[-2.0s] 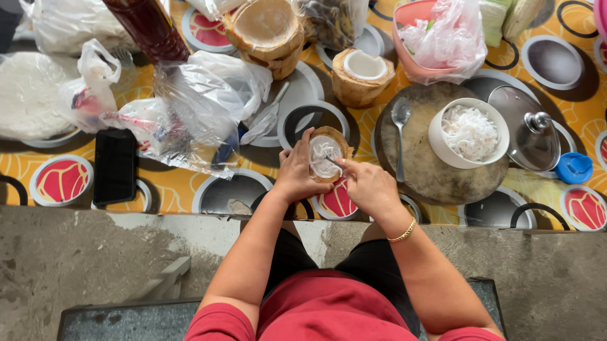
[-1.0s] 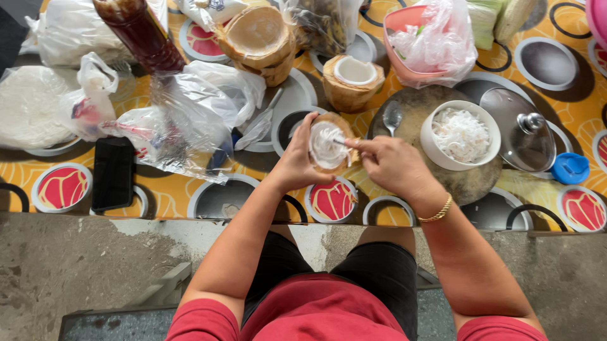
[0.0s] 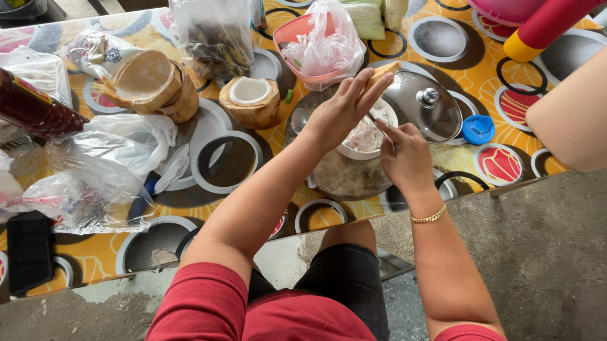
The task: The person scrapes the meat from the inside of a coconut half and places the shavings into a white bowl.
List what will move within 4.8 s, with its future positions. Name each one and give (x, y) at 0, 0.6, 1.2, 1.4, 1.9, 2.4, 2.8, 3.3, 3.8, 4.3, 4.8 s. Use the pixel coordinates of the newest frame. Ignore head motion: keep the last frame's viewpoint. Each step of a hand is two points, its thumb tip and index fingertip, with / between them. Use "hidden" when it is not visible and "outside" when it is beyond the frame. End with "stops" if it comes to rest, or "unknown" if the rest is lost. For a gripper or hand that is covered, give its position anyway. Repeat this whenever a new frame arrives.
small coconut half: (382, 73) (383, 49) (394, 69) (392, 59) (399, 56) (380, 70) (359, 71) (243, 179) (243, 187) stops
metal coconut scraper: (376, 123) (384, 125) (385, 113) (380, 120) (390, 128) (393, 109) (380, 109) (378, 111) (380, 117) (384, 119) (393, 111)
left hand: (351, 102)/(386, 72) (351, 84)/(386, 52) (360, 93)/(402, 65) (356, 88)/(393, 60) (362, 89)/(403, 58) (361, 114)/(375, 50) (350, 112)/(348, 43) (264, 198)/(215, 160) (322, 155)/(320, 136) (368, 117)/(365, 109) (366, 117)/(362, 112)
right hand: (385, 137)/(376, 119) (397, 146)/(388, 126) (404, 131)/(391, 115) (404, 138)/(388, 125) (387, 134)/(393, 130) (377, 114)/(387, 109) (374, 115)/(378, 113) (384, 125)/(391, 118) (385, 131)/(392, 121) (388, 130)/(396, 123) (397, 122)/(402, 116)

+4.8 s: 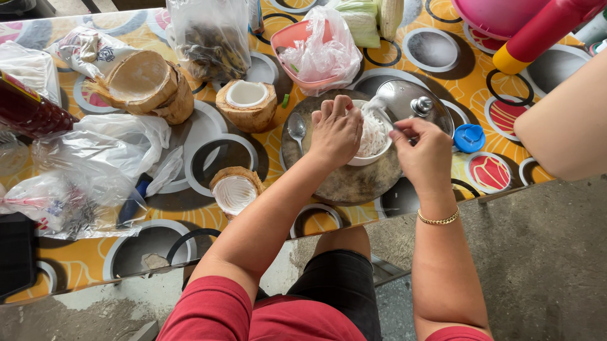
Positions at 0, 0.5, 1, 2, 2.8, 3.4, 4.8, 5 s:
metal coconut scraper: (388, 119) (392, 120) (380, 127) (360, 129) (229, 189) (222, 195) (226, 191) (229, 189)
left hand: (361, 124)/(357, 119) (369, 123)/(360, 102) (354, 113)/(351, 107) (234, 235)/(185, 192) (249, 228)/(182, 179) (238, 214)/(193, 179) (249, 225)/(185, 178) (245, 217)/(186, 179)
right hand: (391, 130)/(397, 124) (405, 135)/(401, 124) (400, 135)/(395, 123) (379, 137)/(371, 131) (242, 206)/(233, 186) (237, 219)/(224, 191) (236, 206)/(231, 190) (236, 206)/(236, 189)

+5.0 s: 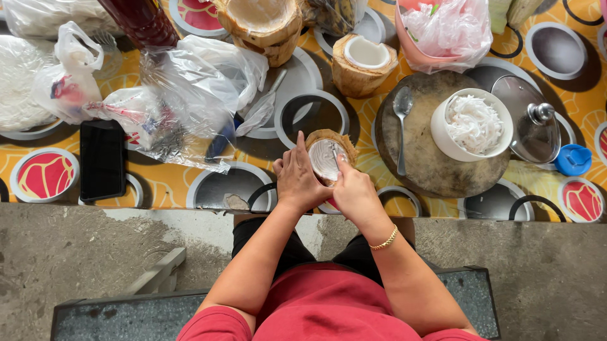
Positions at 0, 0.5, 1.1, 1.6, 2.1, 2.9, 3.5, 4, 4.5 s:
metal coconut scraper: (336, 153) (326, 154) (320, 169) (327, 170) (334, 153) (331, 153) (333, 155) (323, 155) (318, 161)
left hand: (342, 185)/(297, 131) (327, 176)/(307, 135) (331, 181)/(306, 134) (341, 196)/(309, 134) (341, 192)/(306, 135) (337, 182)/(301, 128) (340, 189)/(305, 132) (331, 177)/(308, 133) (333, 181)/(306, 132)
right hand: (341, 172)/(339, 155) (329, 179)/(328, 156) (331, 186)/(320, 163) (350, 183)/(329, 168) (340, 172)/(337, 154) (334, 170)/(331, 152) (341, 174)/(337, 157) (328, 173)/(324, 154) (327, 179)/(320, 160)

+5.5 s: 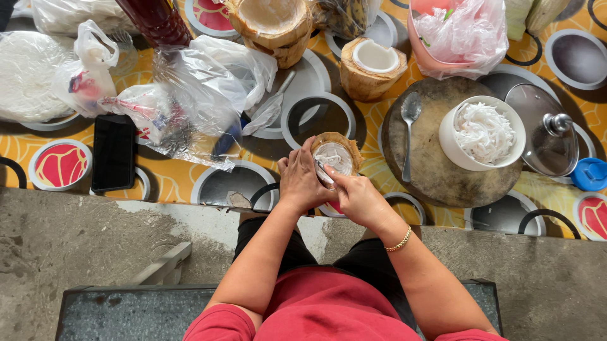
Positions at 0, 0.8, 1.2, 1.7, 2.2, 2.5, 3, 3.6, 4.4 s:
metal coconut scraper: (322, 168) (327, 165) (334, 174) (343, 167) (339, 172) (343, 166) (338, 167) (326, 159) (330, 173)
left hand: (341, 193)/(313, 137) (340, 199)/(317, 138) (339, 195)/(315, 136) (329, 167)/(325, 160) (327, 163)/(323, 160) (318, 162)/(312, 159) (322, 188)/(290, 142) (337, 185)/(310, 138) (339, 203)/(320, 139)
right hand: (338, 185)/(324, 166) (343, 183)/(331, 164) (346, 191)/(336, 172) (352, 185)/(344, 167) (347, 187)/(341, 168) (349, 182)/(345, 163) (345, 180)/(341, 161) (334, 176)/(327, 157) (351, 187)/(335, 174)

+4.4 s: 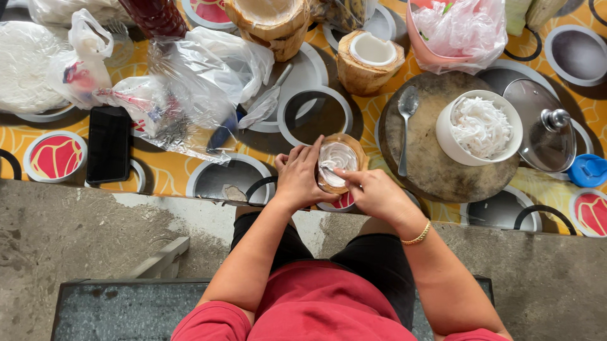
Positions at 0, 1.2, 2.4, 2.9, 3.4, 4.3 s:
small coconut half: (340, 162) (348, 159) (342, 149) (345, 150) stops
metal coconut scraper: (330, 170) (332, 164) (343, 144) (332, 157) (351, 150) (349, 158)
left hand: (338, 200)/(320, 136) (337, 185)/(321, 145) (347, 166)/(310, 131) (340, 167)/(317, 130) (356, 190)/(317, 128) (359, 183)/(327, 129)
right hand: (351, 184)/(335, 171) (338, 183)/(331, 164) (345, 159)/(344, 145) (342, 173)/(334, 158) (370, 165)/(358, 153) (363, 180)/(350, 158)

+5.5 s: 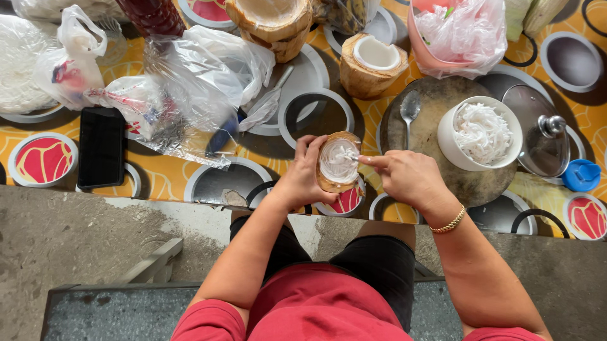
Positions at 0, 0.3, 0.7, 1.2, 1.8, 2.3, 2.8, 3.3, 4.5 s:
metal coconut scraper: (354, 157) (349, 162) (340, 155) (330, 166) (334, 180) (335, 169) (353, 166) (336, 155) (344, 150)
left hand: (337, 197)/(324, 134) (325, 193)/(320, 130) (345, 184)/(303, 137) (335, 182)/(312, 142) (337, 188)/(315, 139) (327, 185)/(315, 139) (356, 197)/(308, 135) (345, 185)/(310, 134) (350, 196)/(307, 130)
right hand: (377, 172)/(360, 162) (368, 176)/(352, 165) (348, 174)/(342, 159) (335, 193)/(331, 165) (353, 194)/(337, 183) (354, 180)/(341, 170) (368, 177)/(356, 167) (344, 183)/(341, 157) (363, 165)/(352, 153)

